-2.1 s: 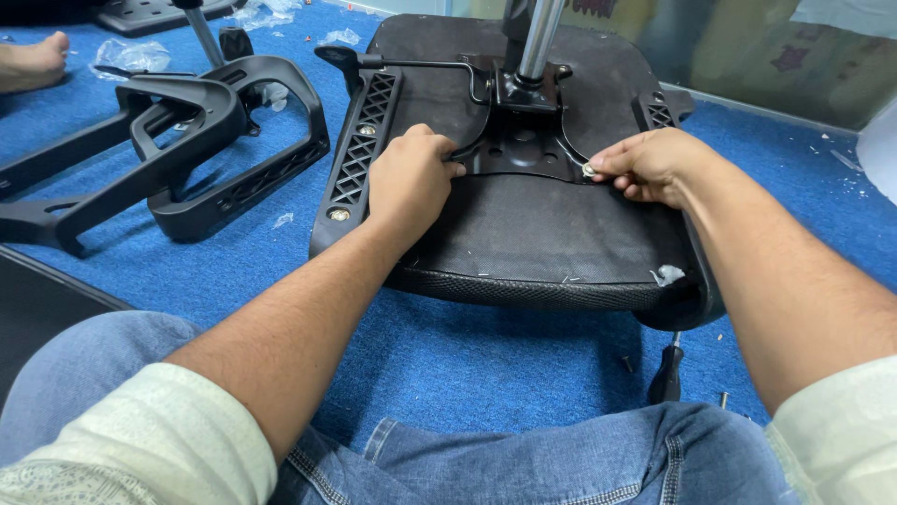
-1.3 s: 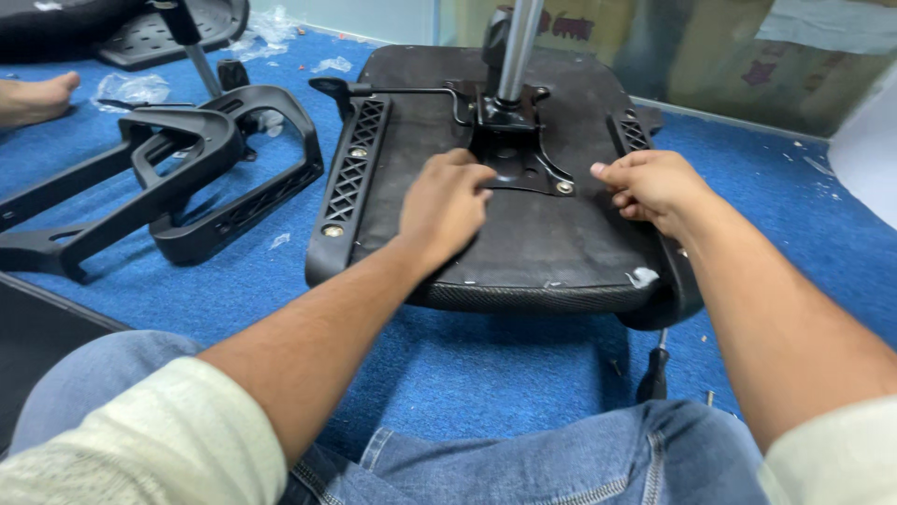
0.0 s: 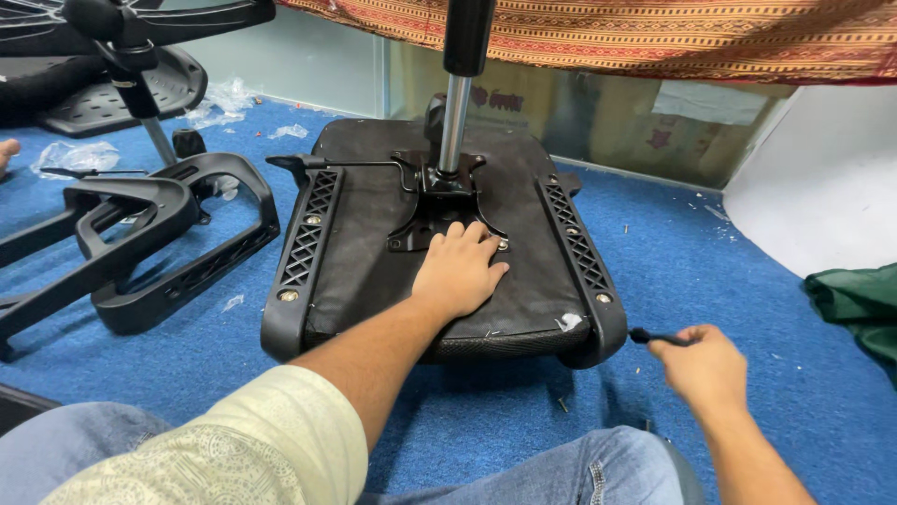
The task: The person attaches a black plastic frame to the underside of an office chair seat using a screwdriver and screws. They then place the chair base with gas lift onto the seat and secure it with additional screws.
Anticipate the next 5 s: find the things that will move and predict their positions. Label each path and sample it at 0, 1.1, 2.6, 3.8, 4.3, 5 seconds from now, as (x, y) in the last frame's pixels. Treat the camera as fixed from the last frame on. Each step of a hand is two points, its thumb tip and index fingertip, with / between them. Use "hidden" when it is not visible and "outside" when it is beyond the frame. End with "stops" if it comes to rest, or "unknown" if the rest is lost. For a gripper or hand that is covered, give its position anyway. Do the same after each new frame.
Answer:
black-handled screwdriver: (656, 338) (551, 176) (529, 172) (526, 168) (533, 171) (524, 177)
right hand: (655, 342)/(679, 344) (575, 136)/(595, 111) (549, 131)/(544, 93) (526, 130)/(531, 99) (542, 135)/(551, 106) (525, 134)/(554, 139)

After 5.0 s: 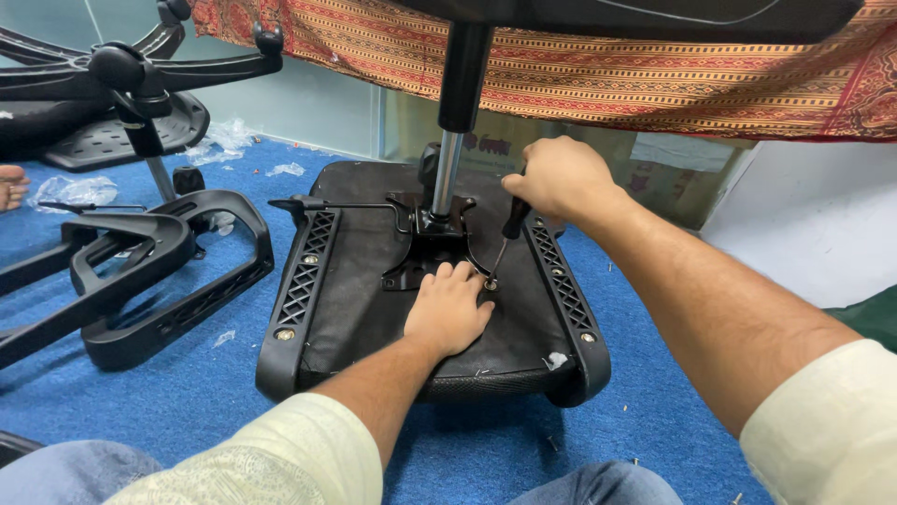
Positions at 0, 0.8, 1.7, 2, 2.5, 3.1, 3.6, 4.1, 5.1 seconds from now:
right hand: (516, 183)/(541, 187) (522, 189)/(531, 168) (530, 181)/(549, 180) (524, 196)/(531, 172) (523, 192)/(533, 164) (515, 182)/(519, 166) (499, 168)/(533, 184) (528, 212)/(525, 186) (512, 197)/(533, 180)

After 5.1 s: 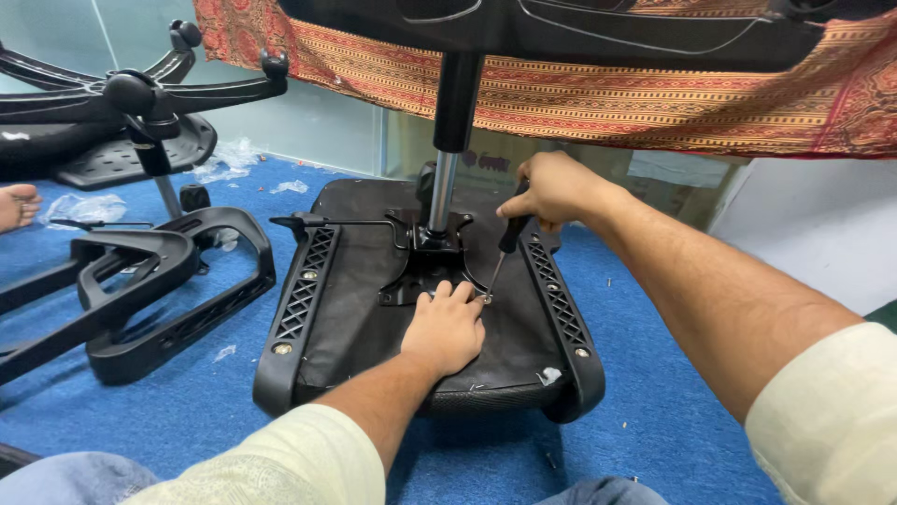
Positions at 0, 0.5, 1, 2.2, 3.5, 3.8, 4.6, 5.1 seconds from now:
right hand: (508, 217)/(528, 201) (505, 213)/(521, 202) (503, 212)/(519, 198) (521, 224)/(538, 209) (511, 223)/(527, 199) (518, 204)/(546, 200) (508, 208)/(536, 211) (526, 226)/(527, 200)

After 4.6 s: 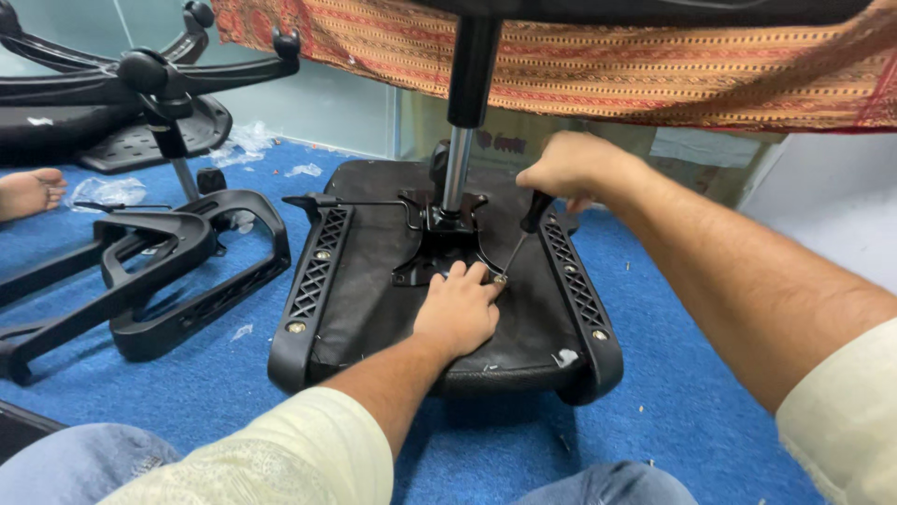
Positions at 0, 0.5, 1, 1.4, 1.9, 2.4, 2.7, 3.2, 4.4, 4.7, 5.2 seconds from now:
black-handled screwdriver: (533, 217) (536, 219) (527, 220) (528, 219) (532, 219) (541, 223) (530, 220) (529, 222) (535, 217) (534, 219) (628, 299)
right hand: (527, 185)/(557, 189) (547, 204)/(547, 177) (528, 186)/(562, 180) (537, 209)/(537, 181) (529, 194)/(558, 181) (551, 195)/(557, 180) (539, 200)/(548, 160) (523, 181)/(555, 182) (530, 181)/(560, 181) (534, 193)/(567, 182) (653, 269)/(669, 286)

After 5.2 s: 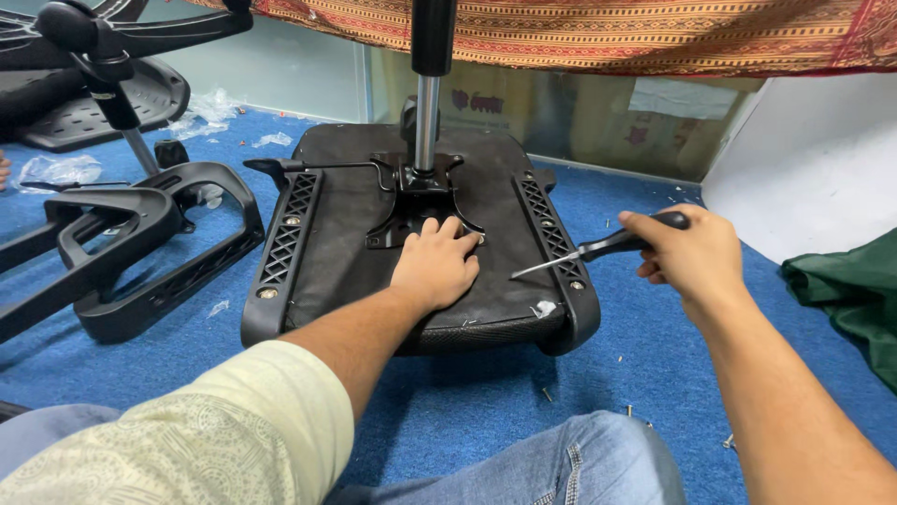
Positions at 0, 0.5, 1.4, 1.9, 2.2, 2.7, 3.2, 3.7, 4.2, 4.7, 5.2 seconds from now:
black-handled screwdriver: (600, 248) (623, 272) (603, 303) (614, 310) (605, 307) (599, 305) (663, 315) (691, 425) (715, 445) (718, 435) (718, 435)
left hand: (473, 262)/(476, 237) (480, 243)/(478, 240) (480, 248)/(466, 243) (482, 249)/(464, 238) (490, 250)/(472, 240) (470, 240)/(463, 241) (495, 267)/(506, 250) (657, 388)/(669, 374) (645, 393)/(651, 381) (635, 407)/(642, 395) (638, 413)/(641, 396)
right hand: (624, 217)/(640, 233) (668, 251)/(675, 276) (641, 285)/(642, 313) (649, 293)/(647, 318) (640, 289)/(639, 315) (636, 286)/(634, 313) (646, 335)/(632, 335) (652, 433)/(651, 444) (665, 466)/(701, 456) (647, 495)/(648, 495) (659, 432)/(669, 436)

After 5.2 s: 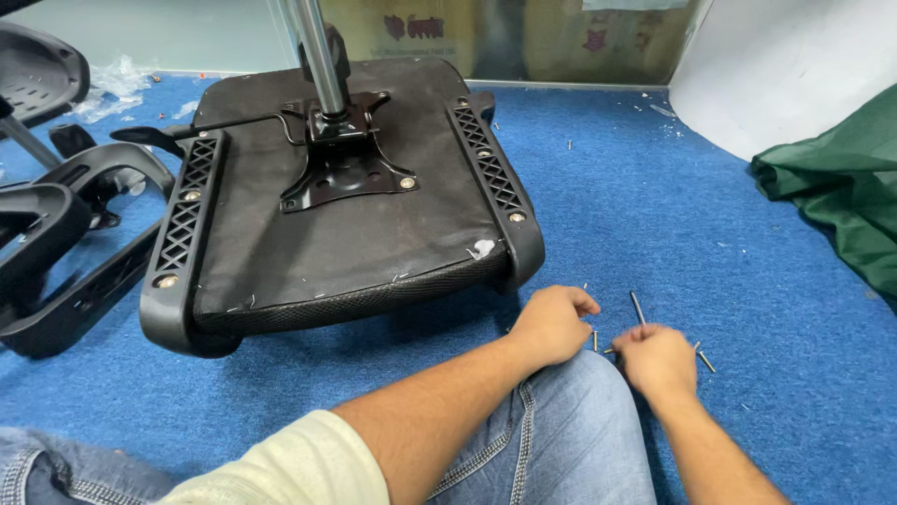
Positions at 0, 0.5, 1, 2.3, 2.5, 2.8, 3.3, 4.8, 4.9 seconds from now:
black-handled screwdriver: (643, 323) (640, 335) (639, 341) (348, 162) (349, 163) (352, 163) (350, 151) (261, 168) (248, 154)
brass-coloured screw: (610, 351) (564, 287) (447, 206) hidden hidden hidden hidden hidden hidden
left hand: (590, 327)/(593, 309) (566, 296)/(562, 283) (465, 205)/(452, 215) (274, 200)/(266, 193) (276, 200)/(269, 192) (285, 200)/(277, 192) (251, 167)/(267, 176) (279, 196)/(278, 196) (277, 197)/(278, 196)
right hand: (617, 341)/(628, 343) (579, 279)/(566, 286) (618, 364)/(643, 358) (398, 188)/(417, 178) (400, 189)/(416, 182) (401, 184)/(420, 175) (405, 173)/(414, 186) (376, 191)/(373, 147) (367, 175)/(372, 129)

